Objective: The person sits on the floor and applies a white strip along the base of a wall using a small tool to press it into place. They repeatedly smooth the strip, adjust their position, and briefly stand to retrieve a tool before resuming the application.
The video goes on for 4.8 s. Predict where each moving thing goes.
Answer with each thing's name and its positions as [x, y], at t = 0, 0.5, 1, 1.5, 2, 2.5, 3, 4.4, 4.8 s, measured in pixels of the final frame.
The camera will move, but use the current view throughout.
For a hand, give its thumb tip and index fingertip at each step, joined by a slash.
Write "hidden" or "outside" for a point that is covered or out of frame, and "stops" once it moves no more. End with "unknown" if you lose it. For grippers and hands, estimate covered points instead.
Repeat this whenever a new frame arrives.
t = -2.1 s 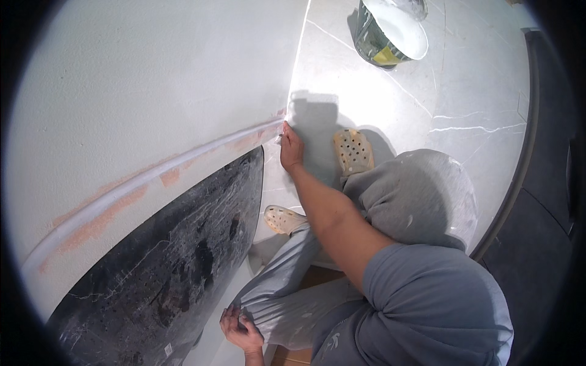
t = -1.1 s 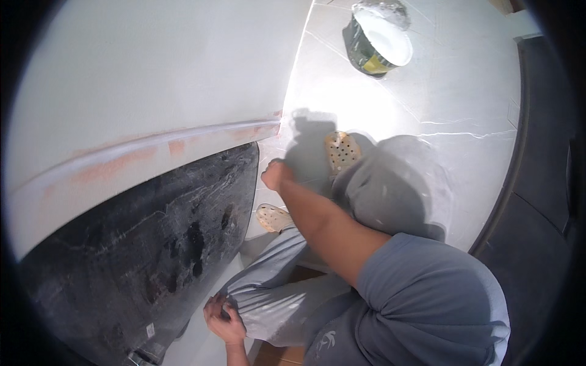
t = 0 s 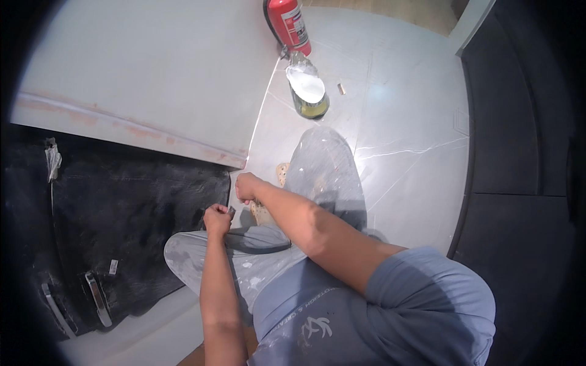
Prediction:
small folded sandpaper piece: [231, 212] [259, 184] [260, 173] [240, 187] [235, 184] [233, 183] hidden [232, 183] [249, 180]
left hand: [230, 213]/[227, 212] [255, 180]/[252, 178] [254, 163]/[256, 163] [240, 188]/[240, 187] [230, 181]/[231, 181] [229, 180]/[230, 179] [225, 180]/[227, 182] [232, 183]/[232, 183] [244, 181]/[243, 180]
right hand: [240, 203]/[243, 198] [274, 114]/[279, 117] [323, 102]/[326, 99] [292, 130]/[293, 129] [292, 133]/[295, 130] [300, 135]/[304, 131] [301, 132]/[305, 129] [303, 127]/[306, 125] [295, 126]/[297, 123]

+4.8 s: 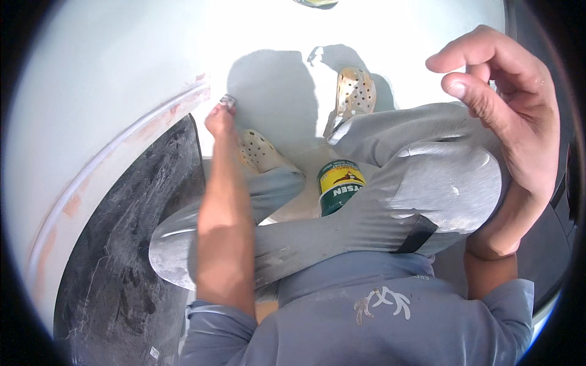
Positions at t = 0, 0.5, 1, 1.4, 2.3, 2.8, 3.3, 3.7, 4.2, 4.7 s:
small folded sandpaper piece: [227, 101] [210, 107] [224, 98] [222, 99] [222, 101] hidden hidden hidden hidden hidden
left hand: [219, 105]/[218, 104] [211, 105]/[206, 108] [219, 99]/[215, 104] [217, 99]/[215, 104] [214, 102]/[218, 99] [228, 111]/[225, 110] [224, 118]/[212, 85] [220, 132]/[209, 108] [216, 130]/[210, 109] [215, 135]/[208, 129]
right hand: [444, 85]/[439, 70] [450, 89]/[447, 72] [455, 91]/[450, 73] [460, 92]/[455, 73] [464, 92]/[458, 74] [466, 94]/[462, 81] [471, 104]/[465, 94] [470, 104]/[465, 91] [466, 90]/[461, 77] [464, 110]/[459, 93]

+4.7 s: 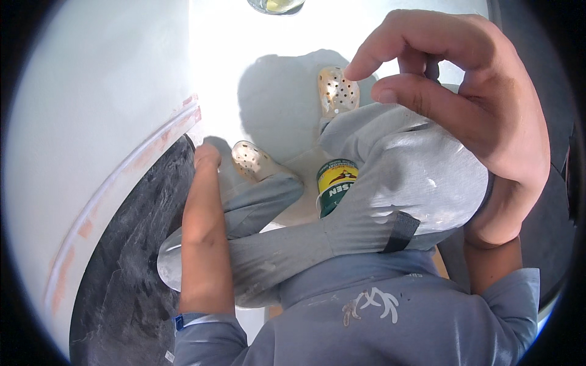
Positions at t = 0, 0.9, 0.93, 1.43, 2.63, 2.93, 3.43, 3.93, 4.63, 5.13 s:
small folded sandpaper piece: hidden [191, 130] [191, 131] hidden hidden hidden hidden hidden hidden [248, 176]
left hand: [212, 151]/[205, 145] [194, 125]/[196, 133] [195, 126]/[197, 134] [206, 111]/[203, 126] [213, 165]/[207, 175] [245, 212]/[238, 202] [252, 226]/[249, 216] [263, 220]/[266, 221] [262, 200]/[270, 192] [250, 183]/[253, 174]
right hand: [382, 98]/[367, 82] [382, 90]/[359, 77] [386, 93]/[363, 79] [388, 100]/[379, 77] [429, 126]/[381, 128] [413, 193]/[402, 187] [405, 233]/[410, 223] [388, 234]/[390, 219] [394, 223]/[406, 214] [392, 206]/[404, 194]

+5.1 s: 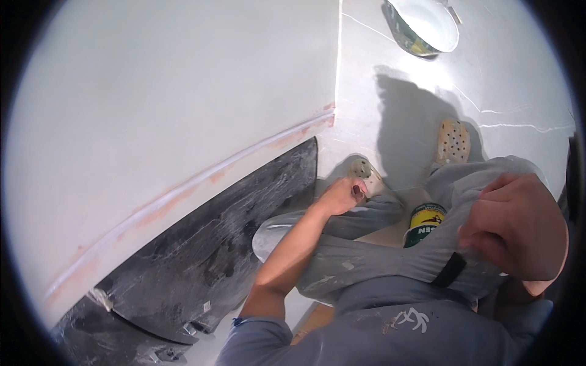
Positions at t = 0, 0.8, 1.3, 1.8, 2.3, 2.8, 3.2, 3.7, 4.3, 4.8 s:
small folded sandpaper piece: [357, 190] [393, 57] stops
left hand: [360, 197]/[364, 191] [352, 167]/[334, 137] [289, 250]/[258, 251] [267, 232]/[267, 232] [259, 232]/[264, 247] [266, 230]/[273, 244] [254, 232]/[266, 229] [250, 238]/[252, 229] [253, 241]/[265, 251] [244, 248]/[248, 240]
right hand: [467, 245]/[477, 238] [476, 226]/[477, 219] [468, 226]/[468, 219] [472, 226]/[473, 218] [470, 215]/[470, 204] [471, 205]/[468, 191] [469, 198]/[466, 185] [460, 198]/[457, 185] [476, 230]/[476, 222] [475, 244]/[475, 232]

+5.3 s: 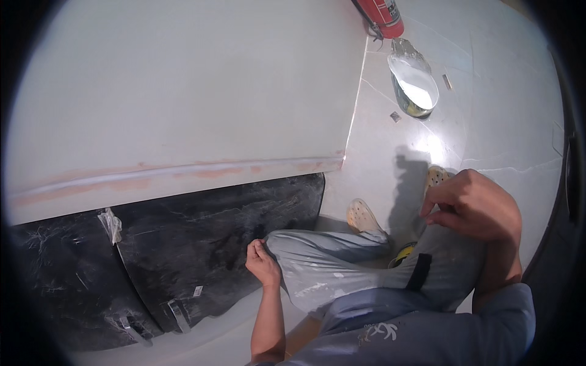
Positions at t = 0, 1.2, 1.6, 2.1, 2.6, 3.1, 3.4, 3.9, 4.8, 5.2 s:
left hand: [256, 241]/[262, 242] [261, 239]/[265, 259] [261, 239]/[265, 258] [261, 238]/[264, 258] [261, 239]/[265, 258] [261, 239]/[266, 257] [259, 240]/[262, 258] [278, 215]/[271, 221] [340, 198]/[327, 189] [364, 180]/[349, 173]
right hand: [435, 218]/[432, 212] [437, 219]/[433, 212] [439, 219]/[433, 211] [437, 216]/[431, 210] [437, 213]/[435, 208] [435, 217]/[430, 209] [432, 210]/[429, 208] [429, 186]/[432, 176] unknown

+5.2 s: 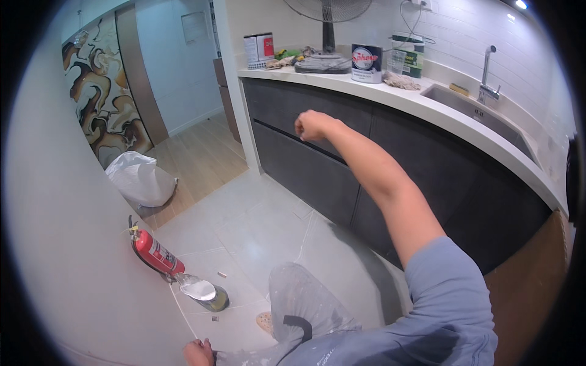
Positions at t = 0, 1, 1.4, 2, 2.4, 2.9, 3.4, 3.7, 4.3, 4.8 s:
wide scraper with wooden grip: [280, 63] [280, 63] [269, 64] [208, 122] [161, 280] [157, 308] [237, 358] [234, 363] outside [229, 365]
dark metal scraper blade: hidden hidden hidden hidden [165, 304] outside outside outside stops
left hand: [209, 342]/[204, 348] [200, 346]/[198, 355] [197, 359]/outside [188, 342]/[183, 346] [193, 293]/[185, 290] outside outside outside outside outside
right hand: [306, 137]/[300, 132] [275, 80]/[271, 63] [273, 73]/[274, 67] [226, 118]/[222, 117] [173, 269]/[174, 261] [166, 305]/[160, 299] [237, 358]/[236, 354] [232, 360]/[232, 359] [226, 362]/[227, 358] [226, 361]/[227, 358]

